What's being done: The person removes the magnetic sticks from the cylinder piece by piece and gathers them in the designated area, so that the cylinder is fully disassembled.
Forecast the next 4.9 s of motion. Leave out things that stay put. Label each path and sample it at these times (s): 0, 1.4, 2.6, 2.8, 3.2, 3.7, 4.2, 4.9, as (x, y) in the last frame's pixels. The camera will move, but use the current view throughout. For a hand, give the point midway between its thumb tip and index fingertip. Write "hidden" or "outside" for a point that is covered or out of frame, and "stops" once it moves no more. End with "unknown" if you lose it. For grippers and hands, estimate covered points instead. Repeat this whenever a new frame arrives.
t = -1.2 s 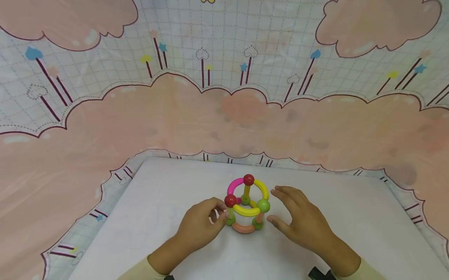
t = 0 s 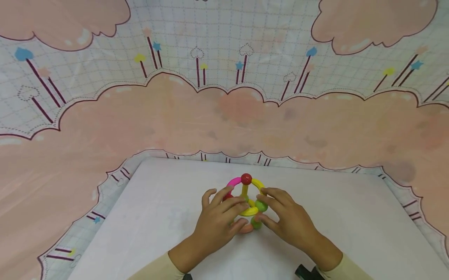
yellow curved magnetic stick: (248, 212) (247, 212) (242, 218) (234, 216) (233, 215) (233, 215) (233, 216) (245, 220)
red magnetic ball: (228, 198) (228, 198) (228, 198) (228, 198) (228, 198) (228, 198) (227, 200) (234, 208)
left hand: (243, 214) (243, 213) (235, 215) (235, 212) (224, 201) (220, 213) (223, 217) (224, 226)
right hand: (251, 208) (254, 208) (254, 207) (255, 207) (257, 204) (252, 225) (250, 227) (255, 222)

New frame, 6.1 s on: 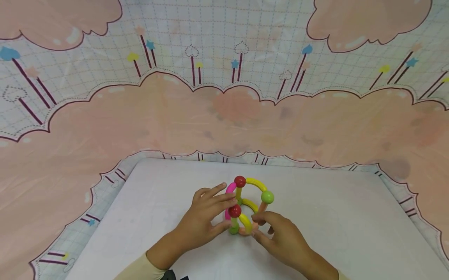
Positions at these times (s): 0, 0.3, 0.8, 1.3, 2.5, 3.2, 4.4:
yellow curved magnetic stick: (246, 222) (245, 222) (244, 222) (244, 228) (244, 230) (248, 228) (271, 224)
right hand: (247, 227) (240, 224) (237, 224) (235, 230) (233, 231) (238, 230) (263, 225)

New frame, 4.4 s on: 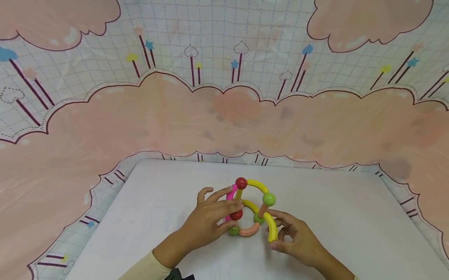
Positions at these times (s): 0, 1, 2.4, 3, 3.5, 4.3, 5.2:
yellow curved magnetic stick: (272, 226) (322, 215) (338, 221) (343, 219) stops
left hand: (236, 216) (235, 217) (234, 217) (234, 216) (234, 215) (233, 214) (223, 195)
right hand: (263, 226) (313, 215) (329, 221) (334, 219) (336, 218) (295, 204) (236, 221)

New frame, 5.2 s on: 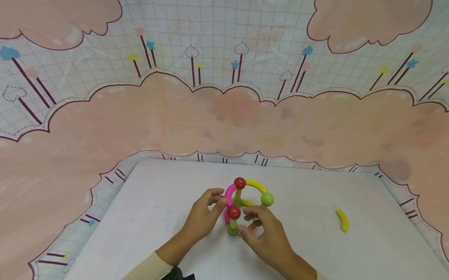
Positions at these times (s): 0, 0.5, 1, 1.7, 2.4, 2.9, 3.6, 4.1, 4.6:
right hand: (235, 220) (227, 214) stops

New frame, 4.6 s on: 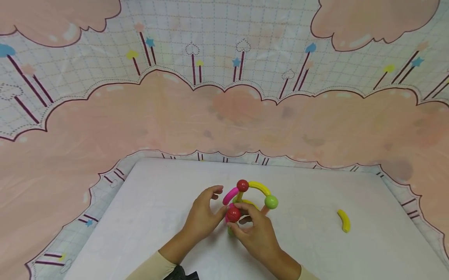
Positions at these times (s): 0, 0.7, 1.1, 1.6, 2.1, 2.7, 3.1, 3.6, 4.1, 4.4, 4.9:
red magnetic ball: (234, 215) (235, 214) (235, 214) (236, 213) (238, 212) (239, 214) (248, 215) (287, 196) (293, 181) (293, 176) (288, 172)
left hand: (220, 197) (228, 221) (231, 222) stops
right hand: (226, 215) (227, 215) (227, 214) (229, 214) (230, 214) (232, 214) (241, 216) (279, 197) (287, 182) (287, 176) (283, 173)

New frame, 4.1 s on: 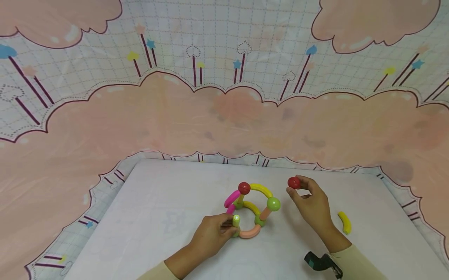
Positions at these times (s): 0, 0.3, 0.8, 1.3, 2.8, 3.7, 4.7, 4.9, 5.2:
red magnetic ball: (294, 183) (293, 177) (288, 173) (281, 173) (277, 177) stops
right hand: (288, 183) (287, 178) (283, 174) (277, 174) (273, 177) (290, 171) (251, 227) (242, 229) (234, 228)

